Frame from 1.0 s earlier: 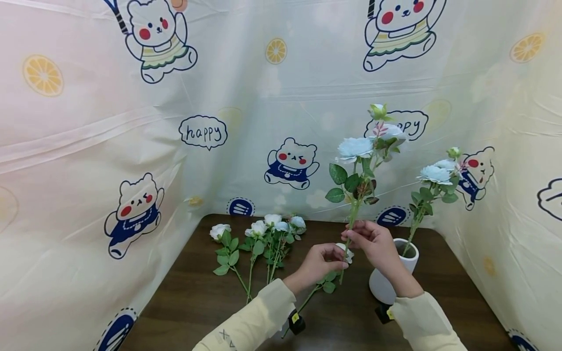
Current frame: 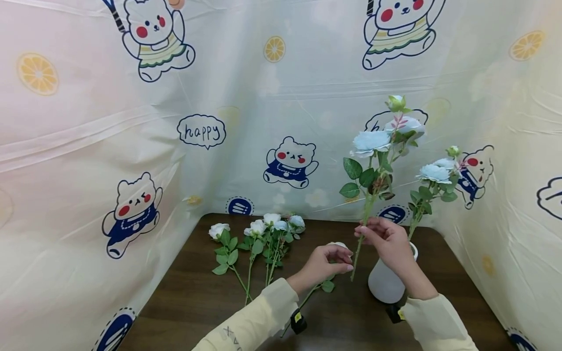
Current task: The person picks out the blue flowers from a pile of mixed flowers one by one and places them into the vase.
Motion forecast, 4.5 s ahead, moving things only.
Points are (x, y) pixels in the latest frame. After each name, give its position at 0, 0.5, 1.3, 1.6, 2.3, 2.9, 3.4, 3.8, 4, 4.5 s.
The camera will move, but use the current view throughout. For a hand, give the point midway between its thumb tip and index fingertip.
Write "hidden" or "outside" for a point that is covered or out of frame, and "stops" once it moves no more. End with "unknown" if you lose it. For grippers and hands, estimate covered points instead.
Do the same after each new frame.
light blue flower stem: (378, 176) (410, 161) (443, 149) (441, 151) (434, 163) (417, 174) (411, 183) (407, 188) (402, 189) (401, 191)
left hand: (345, 262) (353, 259) (378, 256) (381, 256) (387, 260) stops
right hand: (355, 228) (380, 212) (407, 198) (408, 198) (403, 206) (394, 216) (392, 224) (390, 228) stops

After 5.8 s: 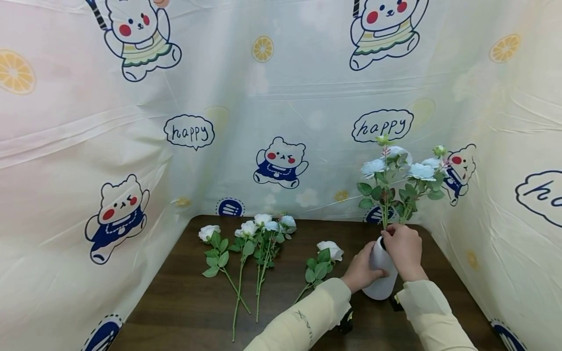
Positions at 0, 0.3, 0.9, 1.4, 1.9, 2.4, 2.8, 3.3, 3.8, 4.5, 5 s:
left hand: (377, 258) (377, 258) (376, 257) (376, 257) (376, 257) (376, 257) (376, 258) (377, 258) (377, 257) (366, 255) (331, 249)
right hand: (378, 232) (378, 233) (379, 232) (380, 231) (383, 228) (393, 233) (388, 242) (382, 246) stops

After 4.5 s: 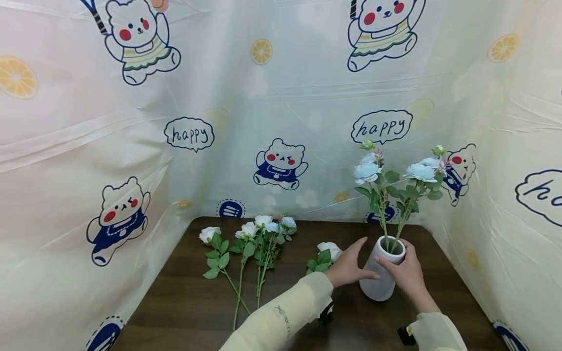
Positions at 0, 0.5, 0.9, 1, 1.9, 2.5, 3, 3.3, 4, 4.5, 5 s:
left hand: (366, 256) (331, 250) (305, 251) (301, 251) (260, 269) (256, 280) (256, 281) (257, 284) (257, 284) (258, 286) (261, 287)

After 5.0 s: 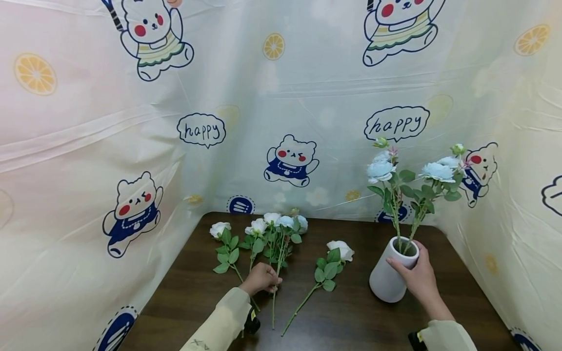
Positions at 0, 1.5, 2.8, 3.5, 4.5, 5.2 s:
light blue flower stem: (284, 245) (290, 210) (309, 195) (340, 202) (344, 202) (353, 203)
left hand: (270, 284) (280, 257) (299, 242) (322, 249) (328, 251) (328, 252)
right hand: (395, 250) (396, 250) (383, 230) (338, 232) (326, 239) (329, 238)

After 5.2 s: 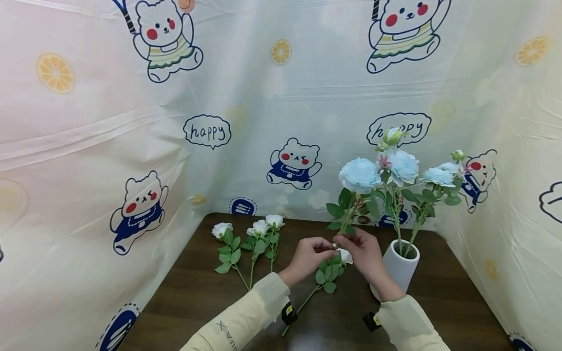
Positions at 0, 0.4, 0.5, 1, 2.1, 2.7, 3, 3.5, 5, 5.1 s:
light blue flower stem: (355, 205) (368, 203) (374, 201) (418, 190) (478, 186) (467, 197) (456, 201) (448, 203) (448, 211) (448, 212)
left hand: (330, 252) (335, 255) (335, 257) (349, 261) (381, 262) stops
right hand: (331, 238) (341, 236) (345, 234) (378, 222) (426, 212) (420, 223) (413, 228) (407, 235) (412, 245) (412, 245)

